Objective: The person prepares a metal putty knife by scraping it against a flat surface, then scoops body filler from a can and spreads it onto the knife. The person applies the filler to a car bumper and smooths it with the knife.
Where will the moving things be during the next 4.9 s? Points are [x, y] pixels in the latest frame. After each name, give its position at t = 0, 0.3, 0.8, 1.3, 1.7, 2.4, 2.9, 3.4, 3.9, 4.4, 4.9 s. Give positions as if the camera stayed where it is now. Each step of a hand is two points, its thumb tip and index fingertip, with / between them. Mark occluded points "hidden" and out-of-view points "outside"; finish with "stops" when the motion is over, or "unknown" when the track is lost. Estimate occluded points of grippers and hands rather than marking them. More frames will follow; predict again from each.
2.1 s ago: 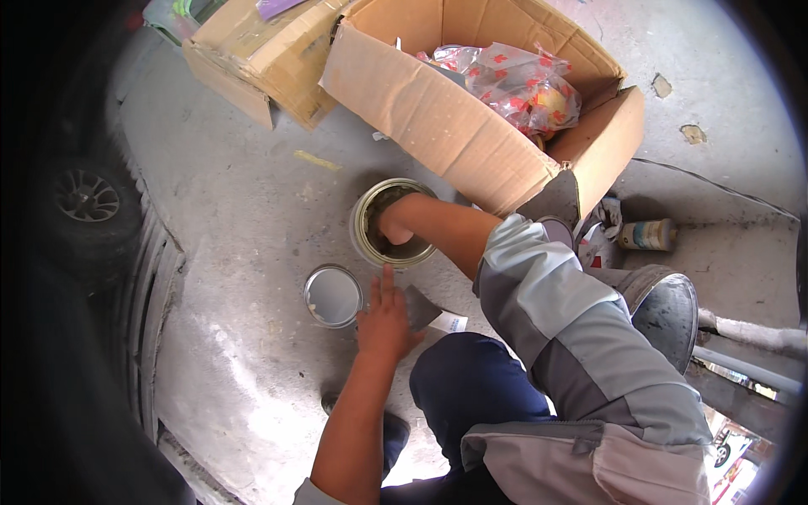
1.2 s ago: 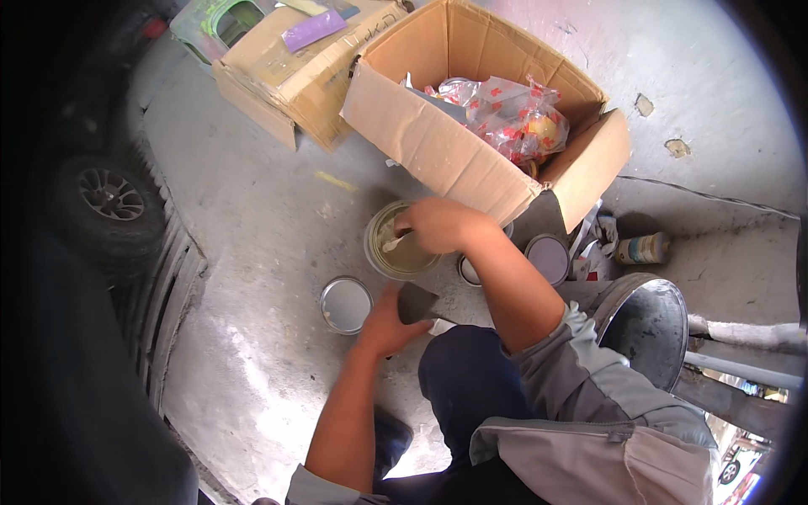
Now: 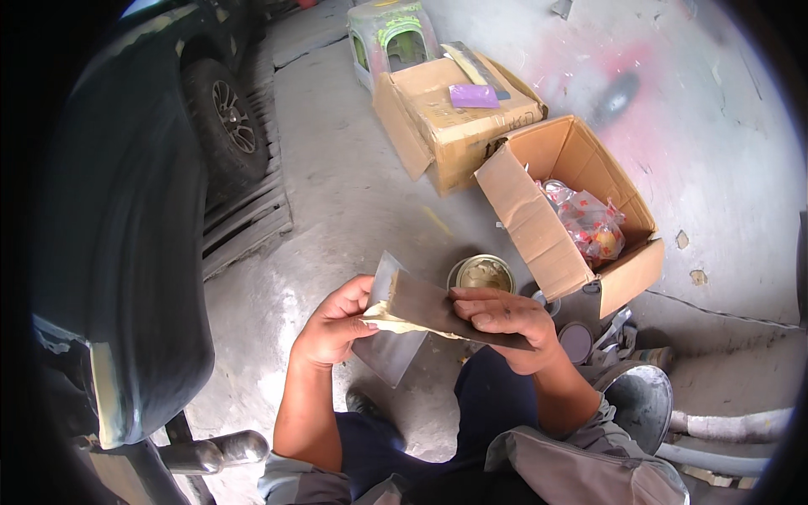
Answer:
metal putty scraper: [389, 346] [389, 327] [394, 304] [403, 293] [371, 266] [388, 272] [385, 269] [398, 274] [362, 267] [373, 267] [378, 272]
metal putty scraper: [442, 312] [441, 304] [445, 285] [473, 256] [490, 261] [447, 277] [454, 282] [449, 279] [461, 267] [444, 295] [440, 293]
left hand: [377, 325]/[391, 282] [376, 320]/[388, 285] [375, 309]/[385, 277] [387, 296]/[386, 265] [359, 274]/[352, 244] [379, 284]/[365, 251] [375, 279]/[360, 252] [383, 284]/[365, 255] [355, 274]/[344, 251] [364, 274]/[352, 250] [370, 281]/[356, 255]
right hand: [477, 340]/[471, 321] [479, 333]/[462, 315] [481, 309]/[453, 287] [479, 271]/[473, 250] [515, 260]/[529, 230] [463, 270]/[475, 248] [480, 300]/[527, 256] [449, 294]/[479, 245] [493, 267]/[525, 228] [472, 314]/[472, 277] [469, 321]/[474, 285]

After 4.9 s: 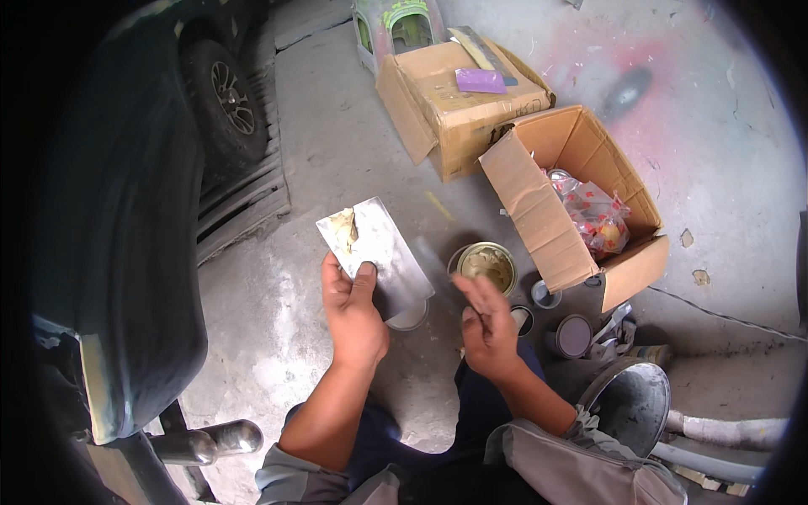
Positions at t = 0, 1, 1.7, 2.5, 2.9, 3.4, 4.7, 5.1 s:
metal putty scraper: [377, 258] [381, 258] [390, 258] [416, 288] [405, 317] [398, 295] [377, 303] [410, 290]
metal putty scraper: [442, 280] [471, 276] [486, 276] [464, 268] [455, 278] [492, 274] [498, 276] [508, 282]
left hand: [369, 267]/[355, 239] [365, 263]/[358, 236] [381, 271]/[363, 232] [416, 300]/[422, 267] [392, 297]/[403, 266] [376, 296]/[384, 265] [363, 301]/[366, 273] [398, 281]/[409, 280]
right hand: [471, 311]/[478, 273] [495, 287]/[506, 243] [494, 280]/[501, 234] [479, 281]/[490, 204] [495, 309]/[477, 240] [497, 293]/[481, 246] [515, 281]/[508, 265] [526, 287]/[518, 272]

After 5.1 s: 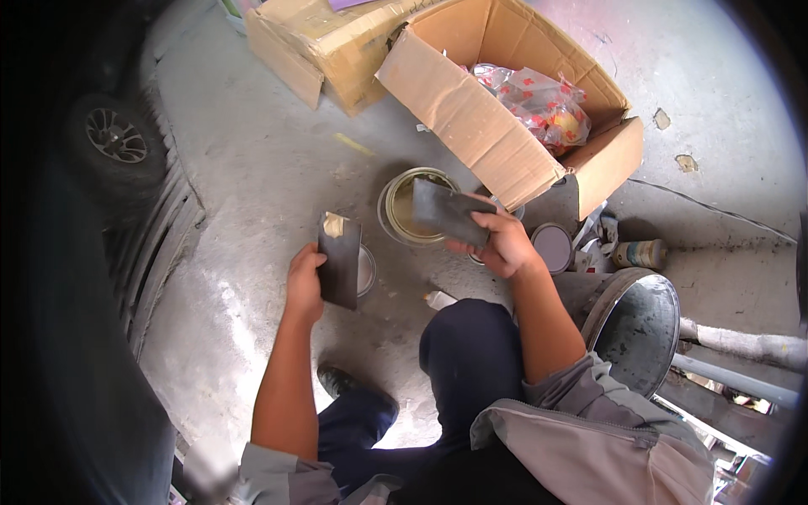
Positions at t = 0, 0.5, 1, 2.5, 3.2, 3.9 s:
metal putty scraper: [338, 260] [398, 245] [393, 293] [396, 284] [365, 242] [282, 297]
metal putty scraper: [452, 212] [456, 214] [426, 218] [430, 217] [460, 174] [365, 350]
left hand: [320, 256]/[333, 248] [379, 242]/[390, 222] [369, 289]/[383, 272] [375, 281]/[381, 272] [345, 239]/[356, 228] [282, 329]/[280, 280]
right hand: [477, 214]/[461, 197] [468, 214]/[460, 200] [425, 232]/[430, 211] [449, 232]/[430, 215] [492, 207]/[466, 171] [444, 377]/[418, 382]

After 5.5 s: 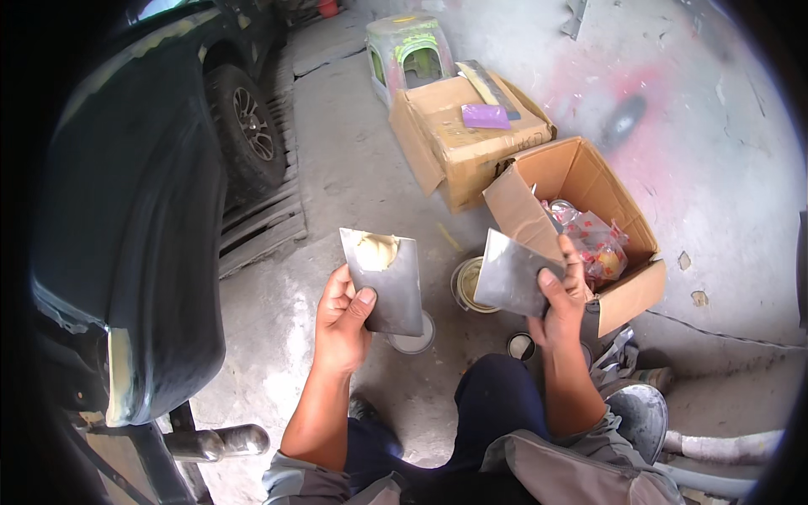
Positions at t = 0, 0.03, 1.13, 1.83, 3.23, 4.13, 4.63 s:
metal putty scraper: [385, 283] [386, 282] [367, 268] hidden [412, 295] [382, 283] [410, 294]
metal putty scraper: [518, 275] [512, 281] [461, 305] [454, 281] [461, 280] [430, 294] [534, 292]
left hand: [373, 293]/[371, 259] [371, 292]/[369, 258] [364, 295]/[344, 264] [405, 315]/[415, 295] [398, 303]/[391, 282] [366, 294]/[353, 271] [388, 294]/[384, 274]
right hand: [544, 273]/[556, 242] [537, 274]/[553, 240] [482, 314]/[491, 274] [482, 296]/[493, 238] [481, 302]/[470, 256] [450, 317]/[458, 277] [537, 277]/[505, 251]

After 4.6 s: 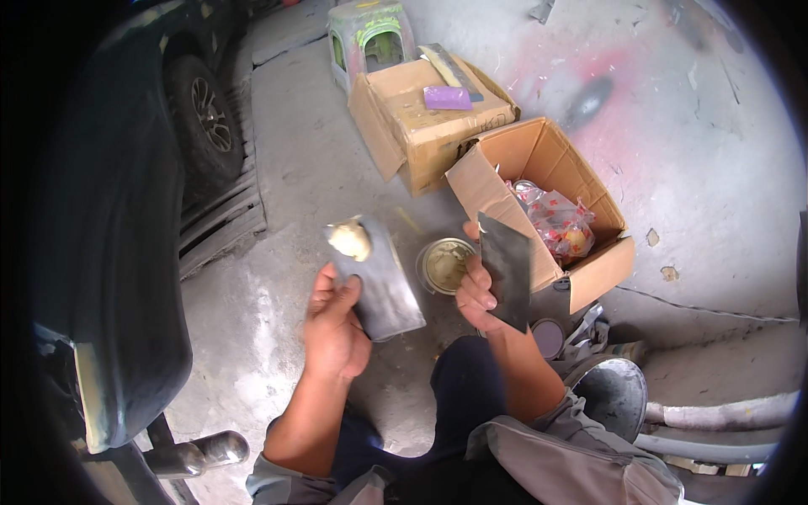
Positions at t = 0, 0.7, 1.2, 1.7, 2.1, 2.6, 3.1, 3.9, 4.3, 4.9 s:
metal putty scraper: [377, 279] [394, 282] [348, 260] [375, 295] [363, 322] [369, 297] [397, 326] [294, 357] [288, 385] [297, 346]
metal putty scraper: [506, 270] [433, 284] [443, 307] [432, 278] [415, 303] [440, 253] [385, 253] [276, 304] [271, 340] [288, 293]
round metal can lid: [383, 320] [383, 320] [383, 320] [383, 320] [383, 320] [383, 320] [383, 320] [383, 320] [372, 314] [384, 264]
left hand: [354, 281]/[349, 260] [376, 285]/[376, 264] [339, 277]/[324, 246] [380, 308]/[388, 273] [350, 312]/[363, 274] [353, 302]/[360, 265] [379, 328]/[388, 291] [280, 367]/[276, 335] [274, 397]/[264, 366] [280, 356]/[275, 321]
right hand: [508, 255]/[474, 230] [432, 297]/[416, 263] [463, 301]/[471, 244] [452, 275]/[457, 211] [450, 325]/[417, 280] [460, 284]/[461, 224] [413, 274]/[423, 229] [403, 327]/[398, 317] [402, 317]/[404, 301] [412, 285]/[405, 264]

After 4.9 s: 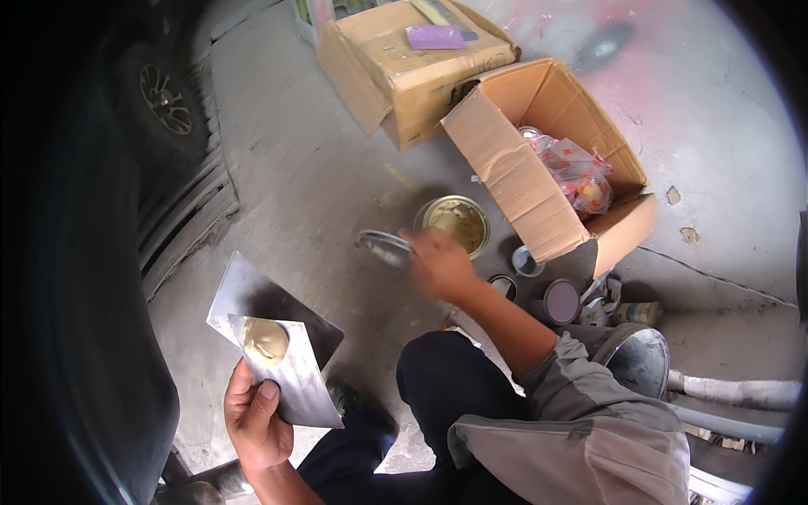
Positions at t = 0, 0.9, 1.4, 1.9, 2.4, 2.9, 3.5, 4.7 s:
metal putty scraper: [289, 370] [292, 355] [291, 370] [306, 357] [336, 322] [356, 306] [366, 300] [378, 299]
metal putty scraper: [265, 303] [281, 288] [289, 315] [298, 293] [292, 259] [310, 243] [322, 242] [336, 239]
round metal can lid: [385, 246] [461, 224] stops
white hardener tube: [458, 335] [458, 335] [454, 337] [446, 298] [437, 298] [418, 325] [408, 337] [407, 328]
left hand: [270, 388]/[256, 341] [270, 376]/[256, 333] [271, 391]/[260, 351] [285, 376]/[271, 334] [320, 332]/[315, 299] [342, 315]/[337, 282] [352, 315]/[346, 282] [361, 310]/[358, 278]
right hand: [416, 259]/[405, 235] [453, 297]/[450, 282] [454, 343]/[449, 318] [446, 303]/[453, 271] [431, 290]/[445, 218] [411, 299]/[414, 224] [416, 299]/[412, 235] [419, 296]/[416, 244]

